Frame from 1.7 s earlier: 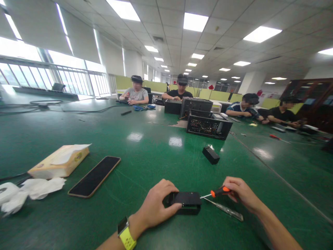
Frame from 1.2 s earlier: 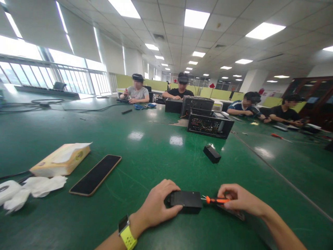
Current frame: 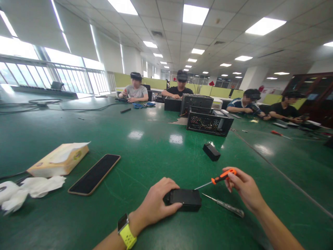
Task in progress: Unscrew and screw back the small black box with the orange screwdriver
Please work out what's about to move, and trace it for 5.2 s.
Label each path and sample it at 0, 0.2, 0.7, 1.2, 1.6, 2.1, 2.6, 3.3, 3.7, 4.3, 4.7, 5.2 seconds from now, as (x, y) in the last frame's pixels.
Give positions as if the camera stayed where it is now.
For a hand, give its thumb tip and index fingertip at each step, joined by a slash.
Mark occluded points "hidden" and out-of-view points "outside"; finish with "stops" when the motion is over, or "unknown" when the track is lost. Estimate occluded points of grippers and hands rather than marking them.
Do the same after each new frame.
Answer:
orange and black screwdriver: (215, 181) (215, 180) (207, 179) (206, 178) (206, 182) (203, 185) (200, 187) (202, 188) (207, 181) (207, 174) stops
right hand: (228, 173)/(222, 171) (227, 171)/(221, 169) (208, 170)/(204, 165) (211, 172)/(205, 166) (209, 169)/(212, 176) (205, 171)/(210, 180) (211, 182)/(203, 178) (208, 182)/(204, 176) (213, 167)/(212, 171) (215, 179)/(214, 173) (227, 210)/(228, 209) (223, 210)/(225, 208)

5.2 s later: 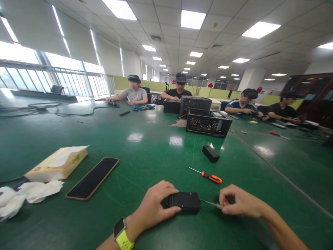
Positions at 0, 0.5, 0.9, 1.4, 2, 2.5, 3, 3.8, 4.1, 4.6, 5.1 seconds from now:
orange and black screwdriver: (206, 175) (206, 175) (206, 176) (214, 185) (211, 181) (205, 181) (205, 182) (199, 189) (197, 189) (197, 188) (192, 187)
right hand: (222, 213)/(224, 211) (220, 204)/(224, 206) (215, 183)/(214, 176) (224, 179)/(221, 176) (216, 172)/(220, 179) (207, 171)/(204, 170) (203, 172)/(205, 175) (200, 175)/(206, 185) (199, 176)/(206, 186) (199, 176)/(206, 185) (198, 186)/(194, 175)

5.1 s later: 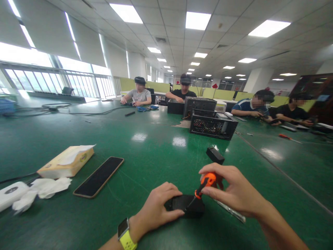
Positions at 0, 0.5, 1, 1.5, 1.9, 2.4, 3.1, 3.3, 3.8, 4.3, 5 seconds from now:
orange and black screwdriver: (200, 192) (199, 190) (202, 194) (213, 183) (212, 186) (209, 166) stops
clear-handled tester screwdriver: (227, 208) (227, 208) (227, 208) (227, 208) (227, 208) (223, 205) (218, 210) (217, 208) stops
right hand: (203, 189)/(199, 177) (203, 186)/(197, 172) (211, 193)/(203, 182) (222, 184)/(220, 182) (219, 190)/(222, 192) (226, 207)/(228, 210) (219, 206)/(225, 218) (217, 205)/(222, 217) (214, 203)/(215, 212) (213, 203)/(218, 215) (213, 201)/(220, 216)

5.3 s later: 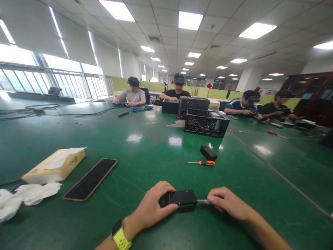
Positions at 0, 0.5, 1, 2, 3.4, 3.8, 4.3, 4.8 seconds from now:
small black box: (179, 199) (178, 200) (177, 196) (176, 196) (182, 194) (242, 170) (238, 171) (233, 170)
clear-handled tester screwdriver: (208, 201) (205, 200) (201, 196) (203, 196) (207, 191) stops
left hand: (177, 206)/(176, 196) (176, 206)/(177, 195) (176, 202)/(177, 192) (176, 203)/(177, 194) (171, 195)/(172, 180) (168, 189)/(170, 183) (169, 190)/(171, 185) (169, 191)/(171, 187)
right hand: (207, 197)/(212, 209) (205, 196)/(210, 207) (202, 199)/(203, 207) (202, 194)/(203, 205) (187, 204)/(187, 189) (242, 168)/(251, 171) (238, 165)/(242, 163) (213, 157)/(219, 153)

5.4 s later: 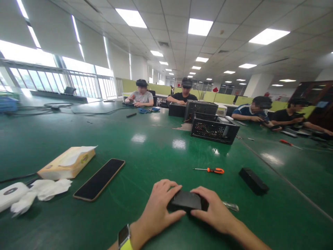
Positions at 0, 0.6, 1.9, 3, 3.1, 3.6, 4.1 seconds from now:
orange and black screwdriver: (211, 170) (214, 170) (203, 187) (210, 182) (208, 181) (209, 184) (214, 187)
left hand: (184, 214)/(184, 189) (183, 210)/(183, 195) (182, 216)/(181, 200) stops
right hand: (191, 214)/(188, 197) (217, 173)/(215, 171) (210, 183)/(208, 173) (217, 172)/(213, 171) (218, 174)/(212, 165) (221, 179)/(212, 169) (219, 178)/(218, 178)

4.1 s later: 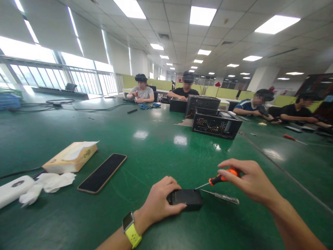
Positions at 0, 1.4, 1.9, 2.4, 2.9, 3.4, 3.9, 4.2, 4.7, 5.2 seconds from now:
orange and black screwdriver: (214, 181) (208, 186) (204, 188) (209, 192) (212, 178) (213, 176) (212, 177) (215, 181) stops
right hand: (220, 172)/(219, 172) (214, 172)/(215, 179) (218, 185)/(212, 176) (215, 184)/(212, 176) (220, 168)/(220, 169) (220, 168)/(219, 169) (224, 173)/(217, 168) (220, 172)/(219, 171) (224, 184)/(223, 181) (224, 196)/(223, 199)

